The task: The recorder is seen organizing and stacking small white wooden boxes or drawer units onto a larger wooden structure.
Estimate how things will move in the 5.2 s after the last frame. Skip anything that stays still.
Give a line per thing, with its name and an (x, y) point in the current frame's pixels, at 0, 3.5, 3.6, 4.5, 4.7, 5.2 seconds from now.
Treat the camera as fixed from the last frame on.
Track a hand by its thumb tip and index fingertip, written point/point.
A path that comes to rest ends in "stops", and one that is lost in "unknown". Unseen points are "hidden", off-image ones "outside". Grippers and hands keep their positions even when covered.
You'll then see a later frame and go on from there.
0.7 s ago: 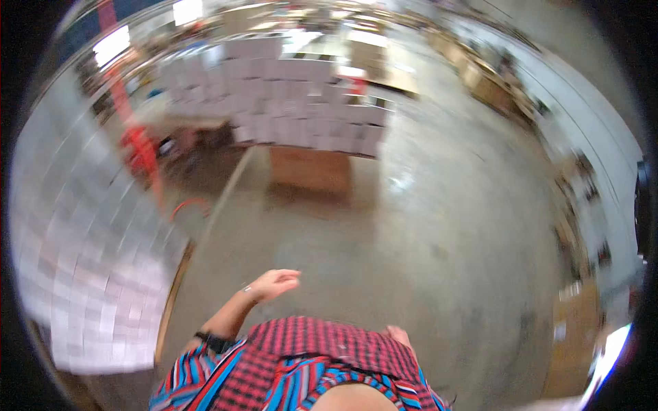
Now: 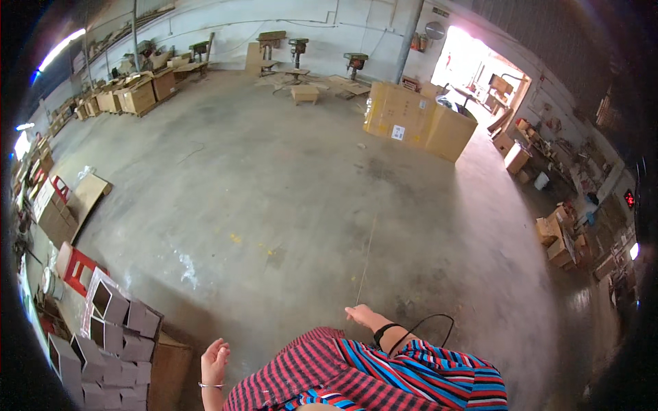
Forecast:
left hand: (224, 349)/(222, 341) (86, 298)/(91, 303) (87, 299)/(93, 304) (100, 295)/(108, 293) (117, 283)/(124, 279) (115, 289)/(122, 285)
right hand: (344, 309)/(347, 319) (63, 293)/(66, 295) (64, 296)/(67, 298) (65, 330)/(68, 330) (78, 348)/(83, 348) (89, 367)/(94, 367)

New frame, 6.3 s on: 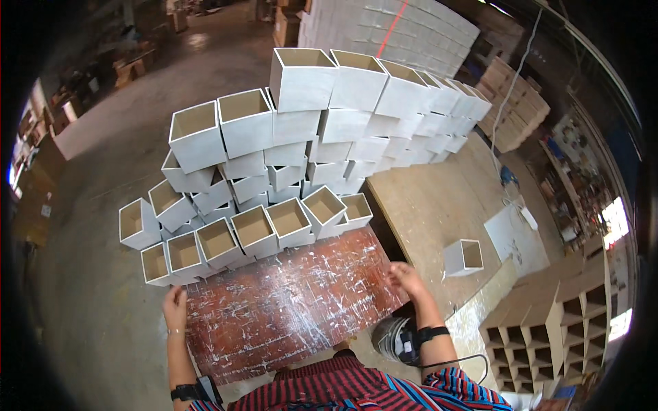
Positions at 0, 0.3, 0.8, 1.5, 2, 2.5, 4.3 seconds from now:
row of three white wooden boxes: (357, 82) (357, 82) (335, 85) (309, 278) (289, 295) (301, 281) (301, 281)
pair of white wooden boxes: (442, 97) (442, 97) (442, 97) (442, 97) (442, 97) (442, 97) (414, 101)
left hand: (184, 293)/(179, 287) (217, 164)/(210, 152) (334, 68)/(307, 69) (303, 305)/(296, 307) (283, 315)/(277, 311) (291, 244)/(284, 230) (379, 96)/(374, 94)
right hand: (392, 266)/(388, 267) (429, 121)/(421, 119) (355, 69)/(362, 72) (331, 292)/(337, 291) (307, 304)/(307, 297) (418, 161)/(410, 157) unknown

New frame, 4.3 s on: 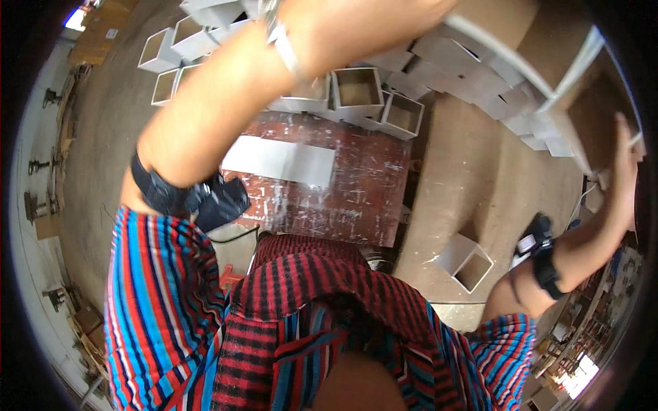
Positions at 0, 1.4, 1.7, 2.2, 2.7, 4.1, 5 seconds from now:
row of three white wooden boxes: (276, 160) (276, 160) (276, 160) (276, 160) (276, 160) (296, 139) (303, 150)
pair of white wooden boxes: (504, 36) (218, 129) (215, 132) (217, 138) (213, 139) (200, 130) (204, 144)
pair of white wooden boxes: hidden (411, 162) (419, 163) (418, 174) (413, 172) (406, 155) (404, 166)
left hand: outside (221, 145)/(220, 144) (221, 150)/(217, 148) (227, 156)/(222, 146) (216, 152)/(216, 148) (201, 144)/(200, 140) (210, 161)/(209, 162)

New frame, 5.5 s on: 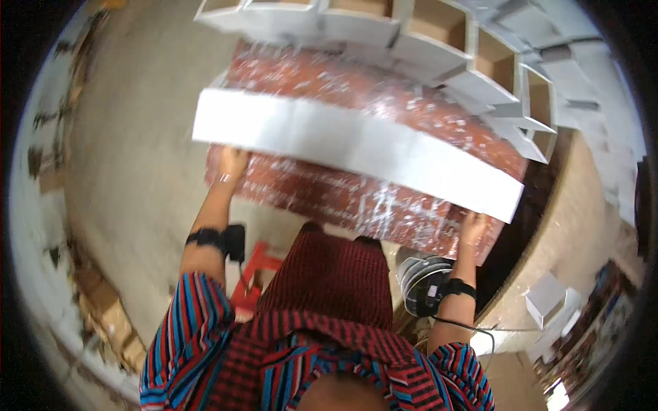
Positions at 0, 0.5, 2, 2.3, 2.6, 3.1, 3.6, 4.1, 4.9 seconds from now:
row of seven white wooden boxes: hidden hidden (579, 27) hidden (581, 34) (571, 48) (394, 95) (374, 129) (365, 120)
left hand: (248, 145)/(242, 140) (236, 164)/(228, 169) unknown
right hand: (473, 207)/(475, 203) (471, 232)/(476, 225) unknown

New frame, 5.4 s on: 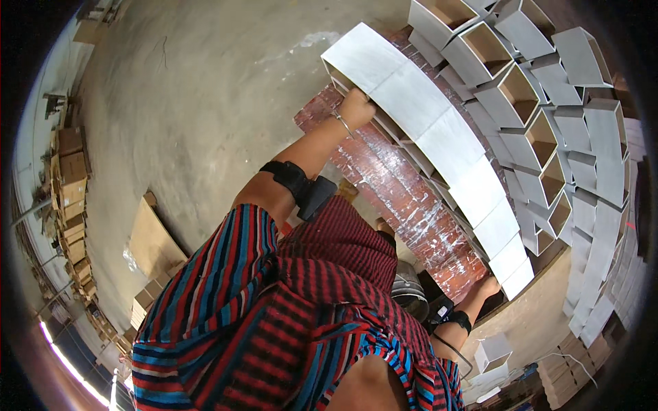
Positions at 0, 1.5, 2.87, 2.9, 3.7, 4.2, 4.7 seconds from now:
row of seven white wooden boxes: (447, 149) (475, 201) (495, 228) (497, 231) (512, 258) (479, 224) (442, 178)
left hand: (374, 103)/(386, 90) (441, 177)/(487, 160) (490, 241)/(526, 211) (495, 243)/(529, 213) (482, 269)/(522, 240) (369, 41)/(348, 49) (331, 68)/(326, 57)
right hand: (500, 266)/(498, 265) (489, 262)/(493, 259) (484, 261)/(489, 259) (484, 265)/(490, 262) (505, 281)/(501, 262) (496, 266)/(490, 257) (506, 279)/(499, 272)

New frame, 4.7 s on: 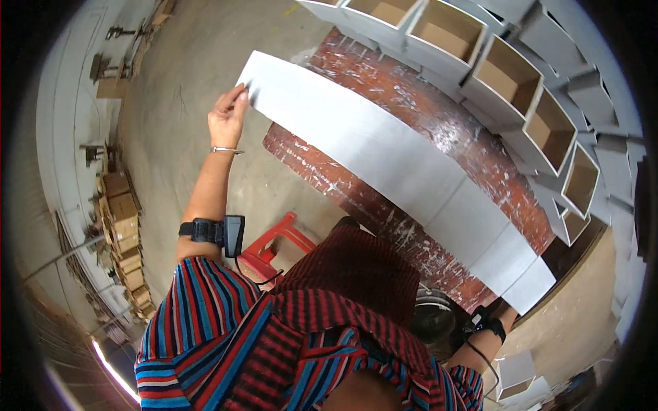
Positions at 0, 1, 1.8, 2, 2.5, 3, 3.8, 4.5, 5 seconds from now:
row of seven white wooden boxes: (401, 167) (406, 178) (452, 212) (454, 213) (448, 200) stops
left hand: (244, 96)/(242, 87) (239, 76)/(255, 80) (255, 65)/(271, 71) (244, 65)/(261, 72) (193, 35)/(211, 32) (262, 31)/(296, 15) (380, 153)/(384, 127) (394, 195)/(392, 169) (354, 152)/(364, 133)
right hand: (532, 279)/(527, 271) (529, 295)/(524, 288) (536, 277)/(534, 268) (538, 283)/(533, 271) (467, 281)/(476, 276) (516, 359)/(524, 346) unknown

